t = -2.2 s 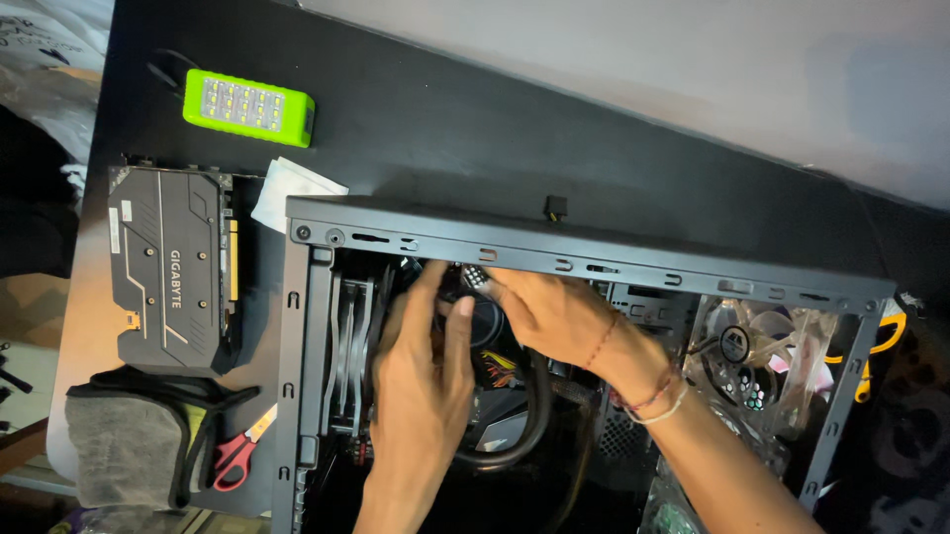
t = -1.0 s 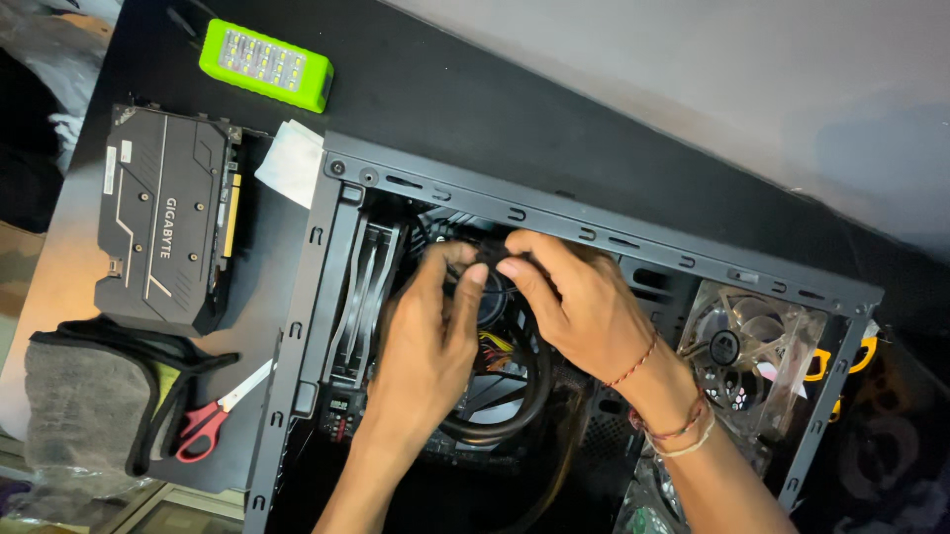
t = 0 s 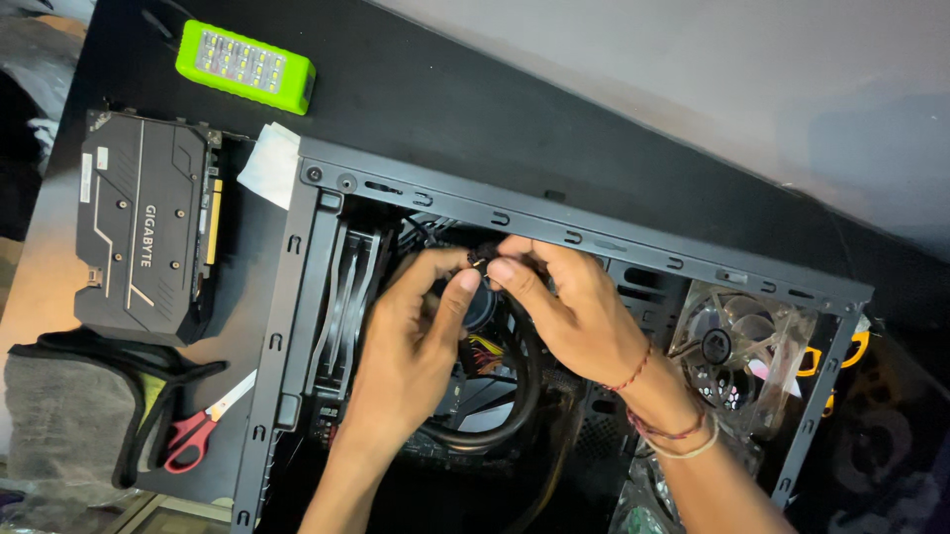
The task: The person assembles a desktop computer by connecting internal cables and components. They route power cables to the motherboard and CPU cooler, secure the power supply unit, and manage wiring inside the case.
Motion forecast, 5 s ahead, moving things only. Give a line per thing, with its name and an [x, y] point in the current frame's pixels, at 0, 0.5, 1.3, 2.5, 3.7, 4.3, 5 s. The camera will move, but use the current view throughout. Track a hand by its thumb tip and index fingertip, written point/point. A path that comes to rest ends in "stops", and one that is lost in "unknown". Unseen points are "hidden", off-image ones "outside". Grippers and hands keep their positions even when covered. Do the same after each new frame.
left hand: [475, 287]/[489, 284] [480, 290]/[482, 306] [487, 293]/[484, 283] [478, 295]/[480, 276] [485, 301]/[478, 282] [482, 296]/[479, 262] [471, 291]/[475, 260]
right hand: [497, 273]/[492, 283] [503, 274]/[492, 282] [502, 276]/[475, 252] [500, 275]/[483, 255] [506, 279]/[483, 257] [498, 289]/[485, 257] [499, 295]/[476, 259]

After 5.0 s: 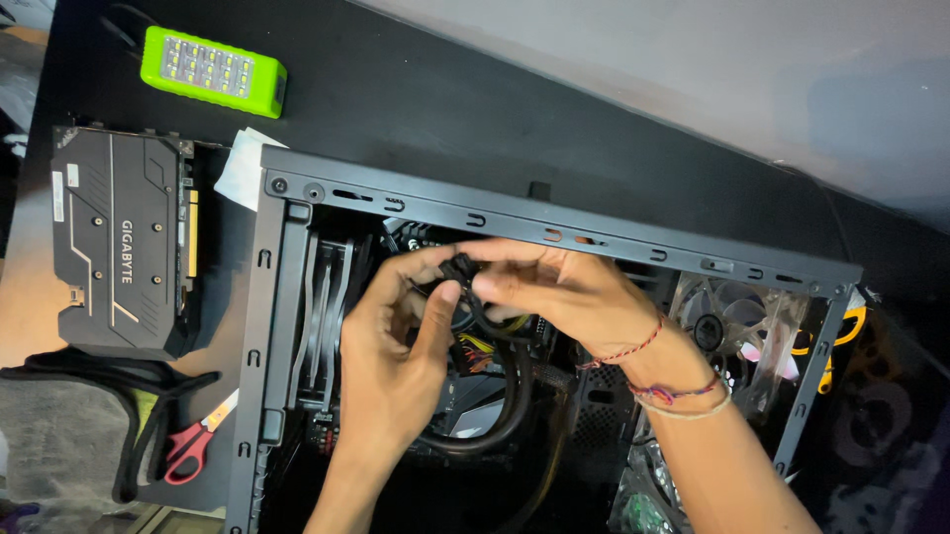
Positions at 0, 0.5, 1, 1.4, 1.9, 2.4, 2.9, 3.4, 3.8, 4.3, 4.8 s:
black sleeved CPU power cable with connector: [463, 271] [465, 271] [469, 272] [470, 273] [472, 274] [479, 283] [473, 288] [474, 280] [467, 278] [476, 279] [463, 289]
left hand: [452, 295]/[455, 262] [451, 294]/[461, 267] [458, 296]/[464, 252] [460, 296]/[465, 255] [462, 297]/[467, 256] [463, 295]/[467, 290] [465, 308]/[473, 286] [464, 297]/[475, 296] [453, 295]/[465, 291] [465, 302]/[468, 283] [459, 307]/[462, 306]
right hand: [482, 296]/[459, 259] [490, 288]/[466, 262] [486, 288]/[477, 282] [488, 288]/[475, 282] [490, 291]/[474, 285] [482, 315]/[467, 309] [490, 307]/[471, 299] [494, 281]/[488, 287] [486, 290]/[481, 287] [495, 282]/[496, 305] [476, 259]/[439, 254]

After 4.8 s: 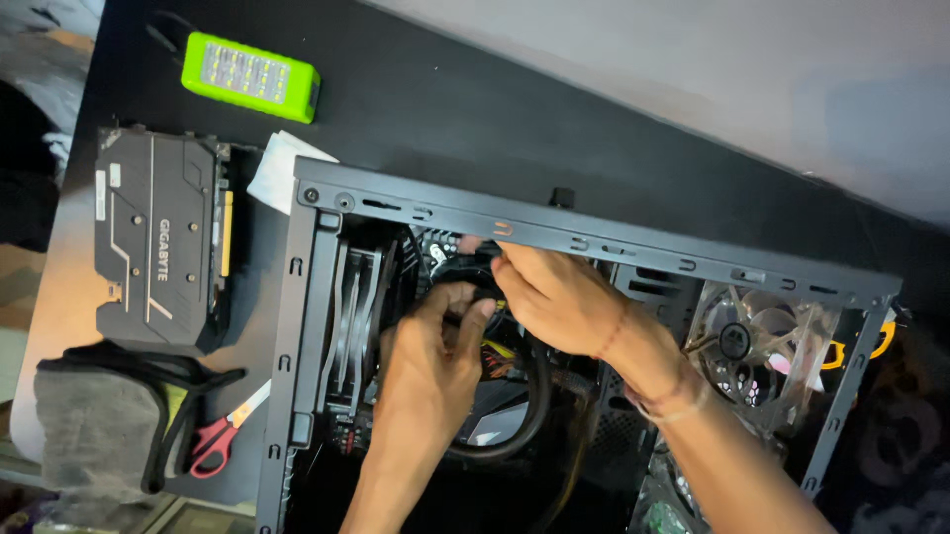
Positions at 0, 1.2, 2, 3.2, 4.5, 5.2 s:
black sleeved CPU power cable with connector: [490, 295] [472, 281] [497, 288] [503, 294] [504, 303] [500, 288]
left hand: [486, 314]/[488, 312] [477, 307]/[478, 296] [482, 309]/[493, 299] [488, 308]/[495, 285] [487, 303]/[498, 299] [481, 292]/[491, 306]
right hand: [503, 266]/[466, 260] [497, 282]/[470, 264] [517, 309]/[507, 278] [508, 323]/[494, 280] [514, 341]/[498, 289] [519, 309]/[524, 296]

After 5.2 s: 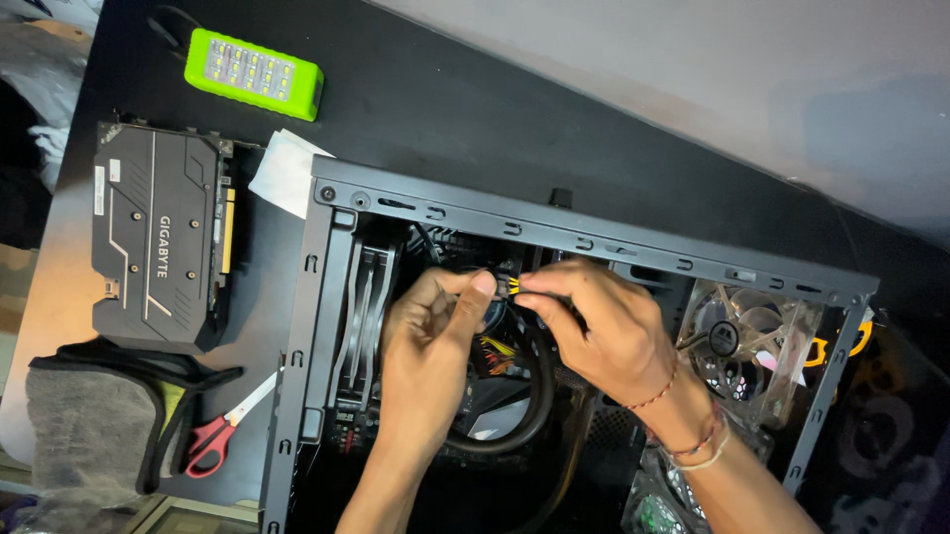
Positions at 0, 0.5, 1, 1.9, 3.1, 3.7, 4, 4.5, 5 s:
black sleeved CPU power cable with connector: [506, 285] [500, 288] [510, 274] [489, 290] [408, 244] [606, 261] [604, 247] [562, 244] [434, 239]
left hand: [487, 289]/[496, 302] [483, 291]/[486, 293] [499, 299]/[496, 261] [484, 303]/[500, 286] [503, 360]/[487, 356] [572, 378]/[591, 345] [641, 338]/[646, 355] [646, 371]/[637, 339] [462, 343]/[459, 338]
right hand: [524, 305]/[530, 293] [519, 306]/[524, 288] [541, 281]/[533, 274] [501, 311]/[496, 291] [427, 268]/[407, 247] [647, 270]/[655, 268] [667, 271]/[666, 266] [609, 281]/[598, 272] [468, 251]/[437, 232]

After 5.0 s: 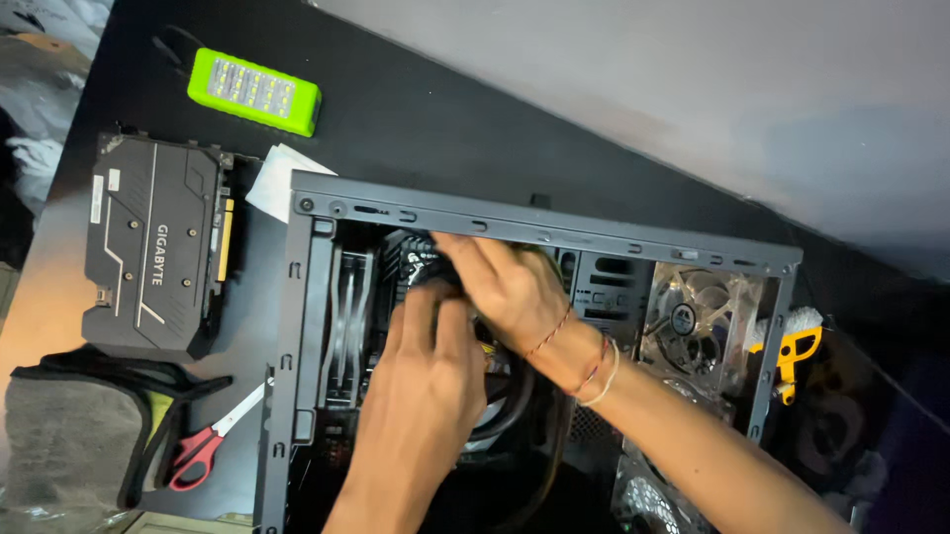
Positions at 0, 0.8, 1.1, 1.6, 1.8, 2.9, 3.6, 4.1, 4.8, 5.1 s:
black sleeved CPU power cable with connector: [435, 246] hidden hidden hidden hidden hidden [470, 277] [473, 302] [488, 303] [476, 294]
left hand: [462, 341]/[460, 336] [452, 358]/[418, 278] [449, 358]/[432, 305] [463, 364]/[460, 356] [469, 361]/[459, 355] [466, 360]/[435, 311] [462, 361]/[432, 311] [465, 329]/[449, 295] [489, 315]/[480, 298] [471, 309]/[469, 294]
right hand: [465, 258]/[438, 240] [431, 272]/[411, 230] [438, 266]/[442, 264] [430, 277]/[404, 263] [430, 268]/[399, 260] [479, 257]/[478, 274] [476, 293]/[479, 271] [491, 325]/[474, 296] [496, 339]/[527, 298] [522, 327]/[507, 301]

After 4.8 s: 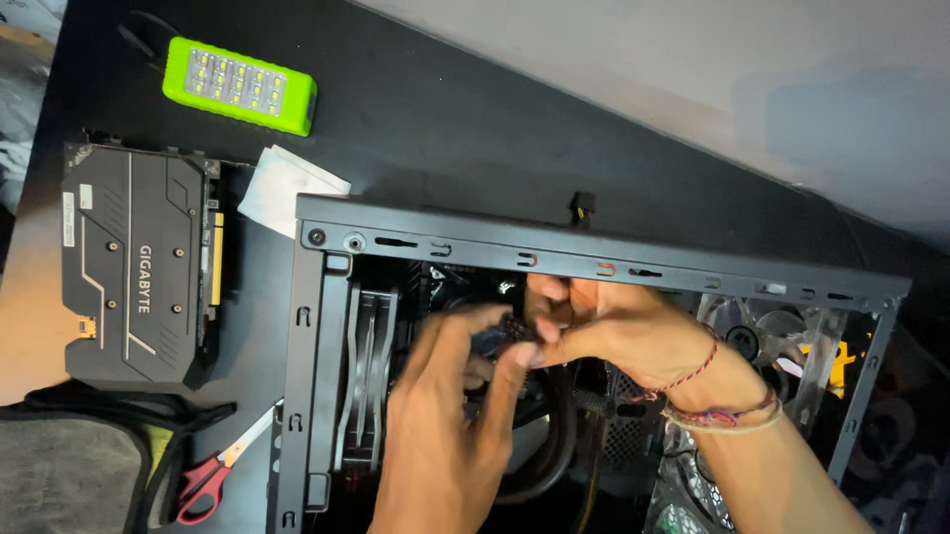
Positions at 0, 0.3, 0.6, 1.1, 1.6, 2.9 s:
black sleeved CPU power cable with connector: [518, 331] [505, 322] [499, 320] [559, 284] [595, 283] [589, 289]
left hand: [525, 354]/[508, 327] [504, 349]/[497, 324] [473, 315]/[482, 323] [632, 331]/[592, 283] [620, 310]/[602, 292] [603, 324]/[580, 310]
right hand: [527, 369]/[562, 320] [557, 356]/[540, 327] [602, 310]/[606, 278] [596, 328]/[608, 319] [580, 351]/[609, 303] [582, 334]/[607, 276]

